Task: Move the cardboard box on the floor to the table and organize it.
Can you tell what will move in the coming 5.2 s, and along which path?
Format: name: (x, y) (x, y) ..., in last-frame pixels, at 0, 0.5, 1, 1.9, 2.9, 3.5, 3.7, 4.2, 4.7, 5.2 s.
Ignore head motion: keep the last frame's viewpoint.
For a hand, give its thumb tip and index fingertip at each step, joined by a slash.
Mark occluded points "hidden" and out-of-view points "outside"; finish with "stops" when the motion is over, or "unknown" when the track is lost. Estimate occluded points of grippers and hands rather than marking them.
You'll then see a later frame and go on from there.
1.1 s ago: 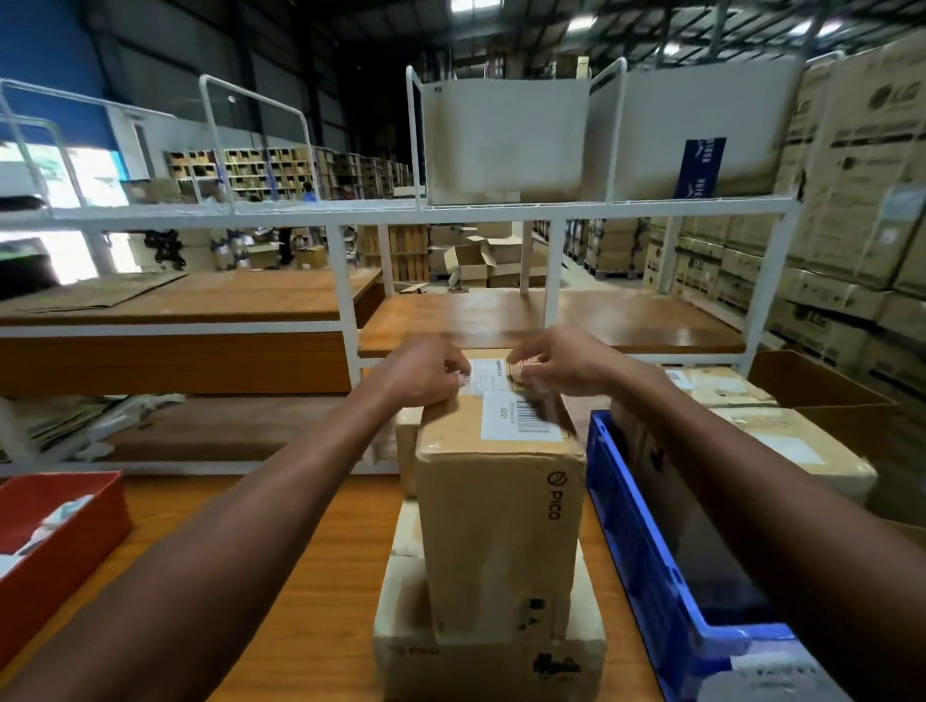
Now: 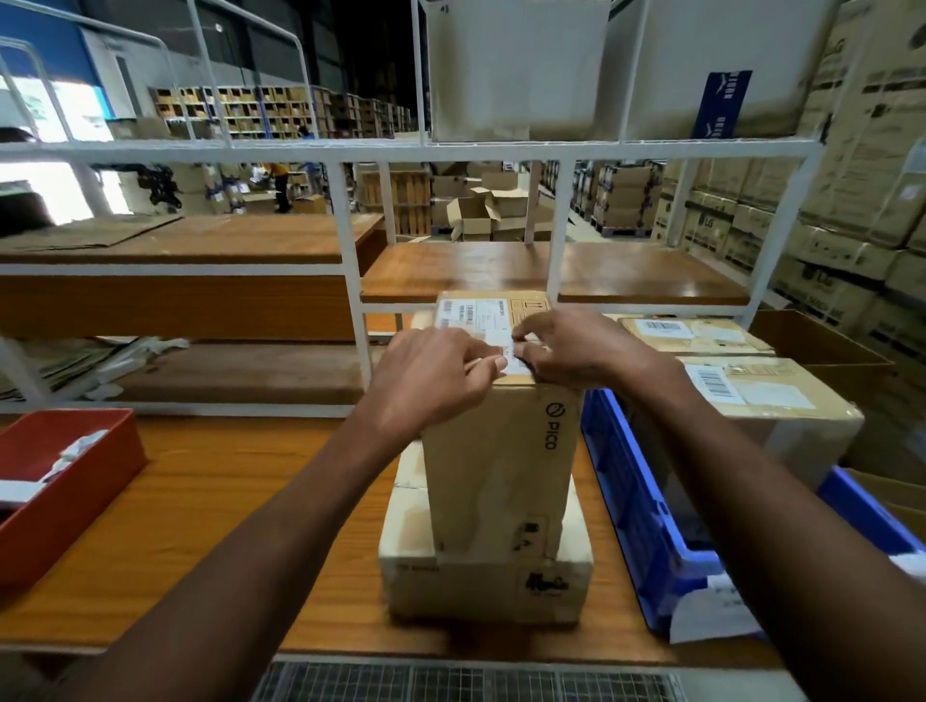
brown PICO cardboard box with white labels: (495, 434) (496, 438) (450, 425) (495, 457) (510, 440) (519, 443) stops
left hand: (503, 353)/(498, 348) (487, 369)/(488, 363) (376, 362)/(399, 343) (383, 449)/(404, 439) (411, 440)/(427, 433) (484, 318)/(500, 307) (487, 313)/(501, 304) (513, 346)/(509, 335) (502, 359)/(504, 345) (481, 358)/(504, 336)
right hand: (514, 347)/(512, 339) (549, 373)/(537, 357) (530, 474)/(511, 494) (601, 457)/(597, 443) (450, 392)/(458, 355) (488, 335)/(495, 358) (516, 300)/(517, 302) (508, 317)/(513, 318) (507, 354)/(507, 345) (515, 364)/(520, 365)

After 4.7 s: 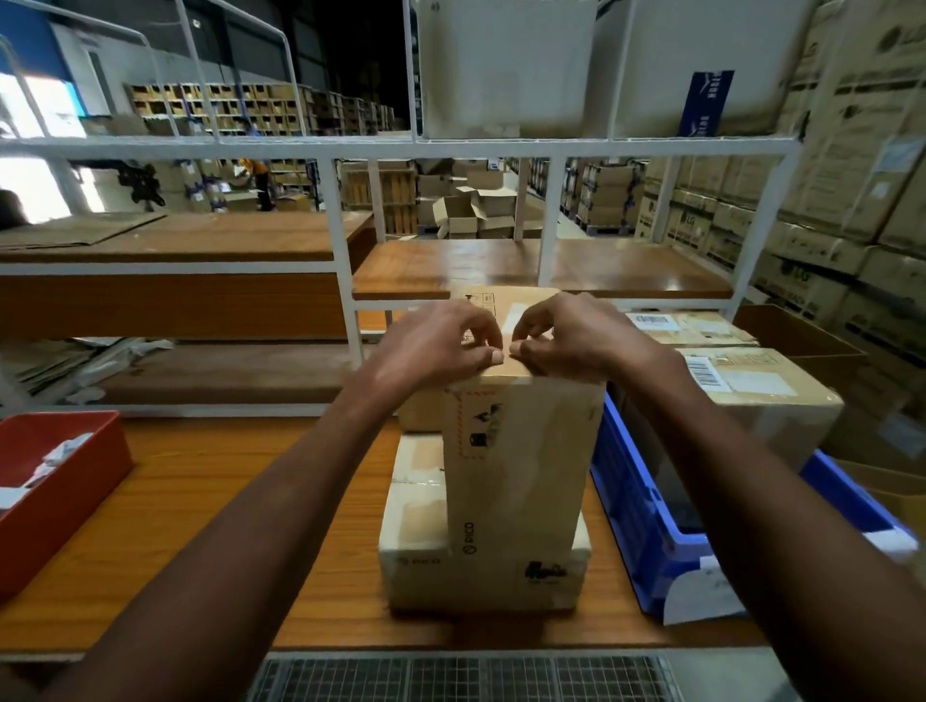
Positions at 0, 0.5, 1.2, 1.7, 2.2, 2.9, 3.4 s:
brown PICO cardboard box with white labels: (518, 431) (519, 429) (576, 415) (512, 445) (489, 448) stops
left hand: (501, 349)/(503, 336) (482, 348)/(504, 327) (481, 458)/(500, 474) (384, 437)/(417, 427) (381, 453)/(409, 447) (385, 454)/(402, 449) (389, 442)/(378, 428)
right hand: (506, 344)/(505, 336) (515, 354)/(519, 355) (623, 335)/(641, 315) (639, 431)/(611, 452) (594, 444)/(578, 438) (594, 450)/(584, 460) (595, 444)/(579, 448)

